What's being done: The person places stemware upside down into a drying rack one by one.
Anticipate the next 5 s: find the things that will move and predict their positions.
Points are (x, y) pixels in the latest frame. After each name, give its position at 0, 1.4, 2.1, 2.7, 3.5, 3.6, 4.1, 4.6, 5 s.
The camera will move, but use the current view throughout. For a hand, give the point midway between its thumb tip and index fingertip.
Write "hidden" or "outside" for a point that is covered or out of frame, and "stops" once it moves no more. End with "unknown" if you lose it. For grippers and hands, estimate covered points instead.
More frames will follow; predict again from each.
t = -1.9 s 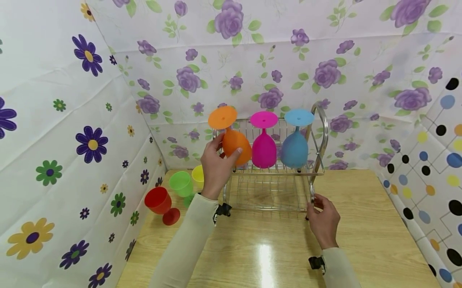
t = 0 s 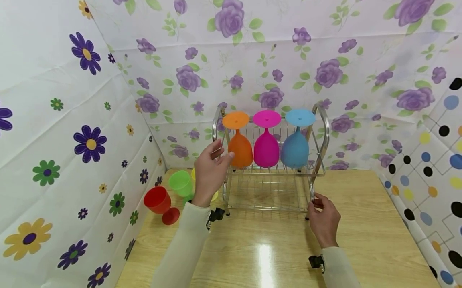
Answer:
red plastic goblet: (160, 205) (160, 205) (161, 204) (161, 203) (162, 203) (163, 204) (179, 204) (196, 206) (204, 209)
left hand: (225, 146) (144, 210) (154, 204) (158, 201) (159, 201) (160, 201) (176, 202) (194, 204) (201, 206)

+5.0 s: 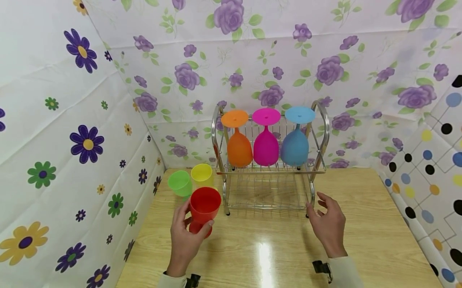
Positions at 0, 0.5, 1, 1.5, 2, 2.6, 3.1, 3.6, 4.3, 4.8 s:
red plastic goblet: (204, 210) (221, 214) (237, 220) (254, 233) (265, 242) (266, 234) (263, 226) (262, 226) (260, 226) (259, 219)
left hand: (201, 206) (218, 209) (234, 217) (253, 231) (266, 240) (261, 236) (247, 233) (248, 225) (251, 222) (252, 216)
right hand: (308, 197) (302, 202) (294, 212) (279, 227) (271, 234) (276, 229) (283, 221) (284, 221) (283, 220) (287, 213)

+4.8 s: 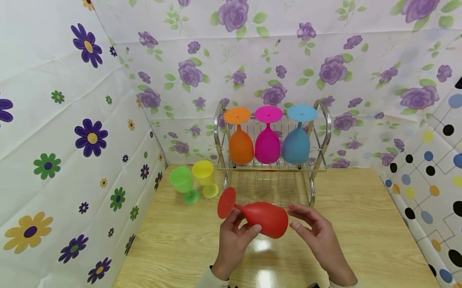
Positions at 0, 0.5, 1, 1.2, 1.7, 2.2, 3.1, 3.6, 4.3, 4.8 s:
red plastic goblet: (260, 216) (261, 209) (268, 207) (270, 207) (275, 201) (279, 195) (291, 187) (293, 189) stops
left hand: (252, 213) (257, 205) (265, 201) (268, 201) (274, 196) (278, 191) (289, 182) (292, 184) (293, 185) (274, 189)
right hand: (288, 210) (297, 200) (303, 194) (305, 193) (308, 191) stops

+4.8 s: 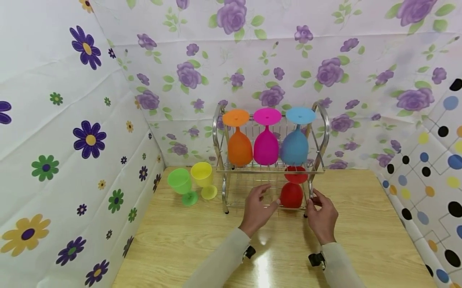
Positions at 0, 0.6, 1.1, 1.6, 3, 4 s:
green plastic goblet: (183, 185) (183, 185) (183, 185) (183, 185) (181, 186) (196, 196)
left hand: (272, 190) (228, 193) (198, 192) (177, 188) (178, 183) (193, 192)

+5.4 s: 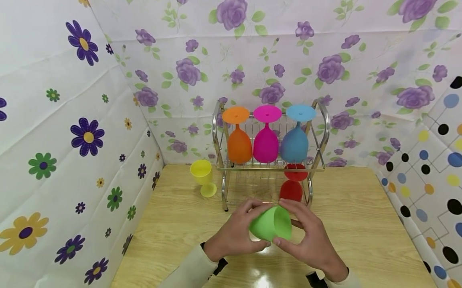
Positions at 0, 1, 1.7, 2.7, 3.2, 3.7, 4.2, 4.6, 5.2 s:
green plastic goblet: (267, 225) (277, 207) (274, 205) (263, 202) (257, 197) (260, 197) (262, 193) (266, 187) (269, 187)
left hand: (269, 221) (249, 204) (261, 201) (252, 197) (250, 192) (257, 191) (259, 187) (263, 181) (265, 182)
right hand: (273, 218) (292, 205) (295, 206) (291, 203) (301, 193) (306, 190) stops

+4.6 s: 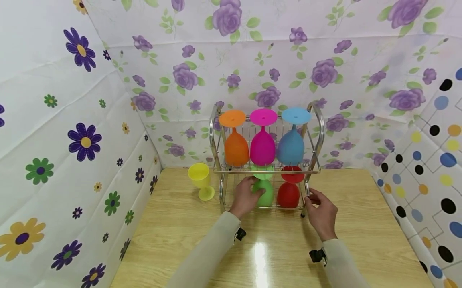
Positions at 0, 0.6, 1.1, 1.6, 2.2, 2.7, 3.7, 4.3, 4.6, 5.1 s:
yellow plastic goblet: (201, 180) (201, 180) (201, 180) (201, 180) (201, 180) (200, 178) (196, 183) (193, 185) (195, 189) (213, 199)
left hand: (260, 183) (263, 184) (258, 181) (242, 183) (198, 182) (192, 177) (194, 180) (192, 183) (194, 186) (212, 195)
right hand: (303, 191) (302, 191) (302, 191) (302, 191) (302, 191) (302, 191) (303, 191) (304, 193) (305, 196) (298, 201)

